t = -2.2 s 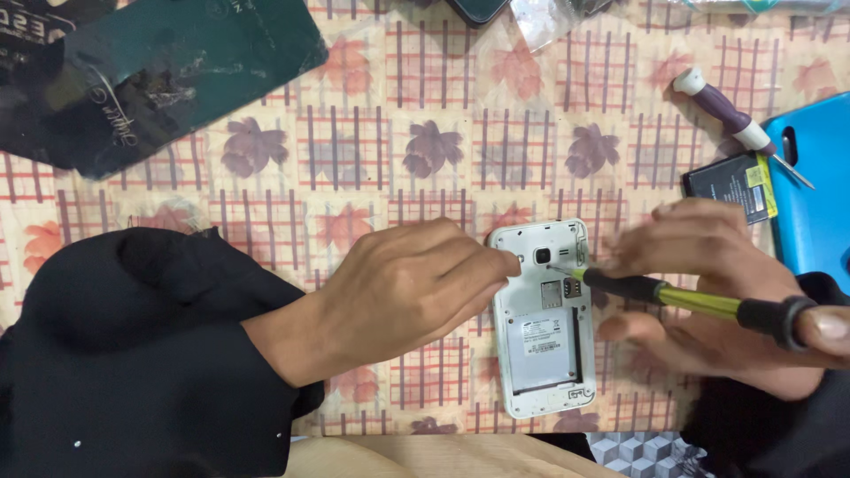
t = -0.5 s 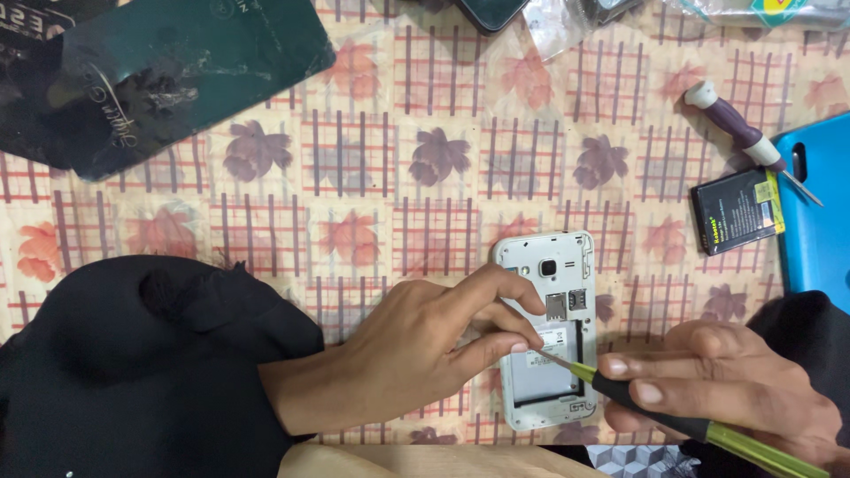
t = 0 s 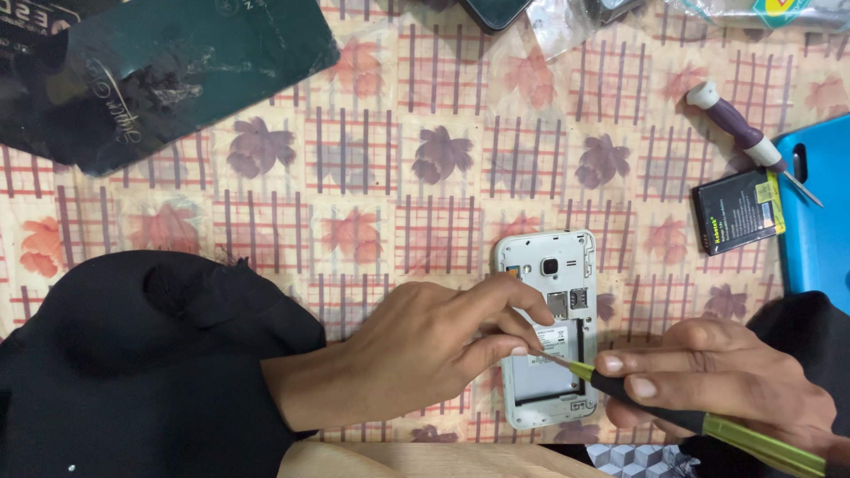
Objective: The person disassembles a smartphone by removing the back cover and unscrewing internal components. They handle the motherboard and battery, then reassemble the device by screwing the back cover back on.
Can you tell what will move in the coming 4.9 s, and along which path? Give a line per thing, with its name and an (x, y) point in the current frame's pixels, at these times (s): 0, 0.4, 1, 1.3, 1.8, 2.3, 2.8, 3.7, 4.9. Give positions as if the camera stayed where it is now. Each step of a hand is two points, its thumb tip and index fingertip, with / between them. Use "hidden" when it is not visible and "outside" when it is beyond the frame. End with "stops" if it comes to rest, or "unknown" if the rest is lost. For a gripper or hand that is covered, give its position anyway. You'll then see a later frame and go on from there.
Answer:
yellow and black screwdriver: (697, 421) (689, 410) (661, 377) (608, 400) (605, 370) (600, 411) (602, 380) (602, 400) (581, 419)
left hand: (519, 343)/(534, 314) (514, 334)/(538, 304) (504, 293)/(511, 257) (501, 294)/(510, 254) (501, 291)/(512, 248) (496, 285)/(507, 246) (495, 284)/(504, 248) (497, 285)/(508, 246) (503, 348)/(519, 240)
right hand: (633, 403)/(638, 367) (637, 395)/(638, 367) (607, 399)/(606, 356) (558, 396)/(561, 342) (669, 416)/(580, 344) (647, 452)/(569, 389) (628, 423)/(563, 330) (666, 451)/(603, 397) (608, 468)/(606, 407)

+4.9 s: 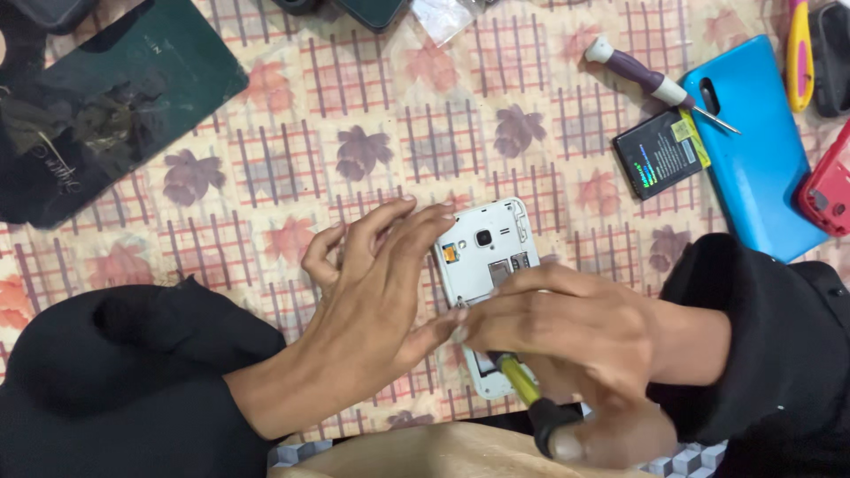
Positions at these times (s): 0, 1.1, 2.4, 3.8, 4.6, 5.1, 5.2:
white smartphone body: (494, 295) (498, 301) (500, 357) (488, 312) (463, 304) (474, 311) (473, 313)
yellow and black screwdriver: (515, 376) (692, 424) (608, 294) (694, 276) (623, 288) (617, 267) (613, 268)
left hand: (455, 326)/(441, 221) (465, 311)/(441, 213) (479, 364)/(461, 240) (456, 300)/(418, 206) (446, 308)/(437, 218) (411, 265)/(430, 247) (421, 268)/(432, 249)
right hand: (550, 417)/(531, 359) (567, 416)/(612, 357) (571, 319)/(619, 246) (626, 287)/(652, 286) (546, 308)/(649, 264) (565, 303)/(573, 256) (566, 299)/(572, 251)

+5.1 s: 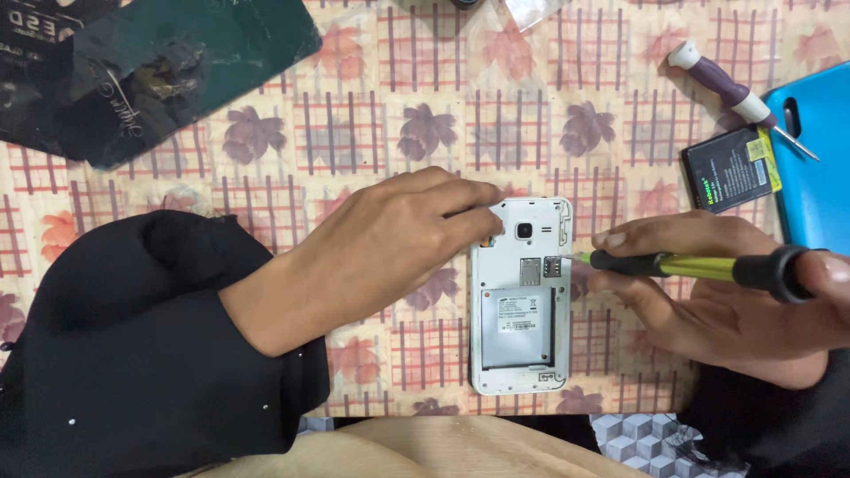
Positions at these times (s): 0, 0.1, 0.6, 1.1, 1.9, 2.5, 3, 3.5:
white smartphone body: (522, 295) (522, 296) (524, 289) (535, 289) (598, 310) (622, 234) (544, 233) (545, 235)
yellow and black screwdriver: (685, 267) (681, 267) (651, 215) (614, 226) (677, 247) (707, 231) (640, 206) (750, 191)
black display panel with copper backing: (473, 323) (473, 323) (473, 323) (473, 323) (508, 311) (410, 27) (405, 37) (405, 37)
left hand: (465, 239)/(487, 223) (475, 244)/(489, 225) (469, 266)/(488, 218) (480, 281)/(510, 202) (474, 255)/(480, 241) (322, 33)/(293, 19) (432, 185)/(455, 141) (502, 333)/(519, 275)
right hand: (620, 299)/(638, 249) (622, 295)/(638, 245) (589, 255)/(618, 177) (545, 292)/(568, 181) (607, 249)/(586, 179) (663, 176)/(673, 103) (591, 231)/(617, 140) (716, 197)/(775, 158)

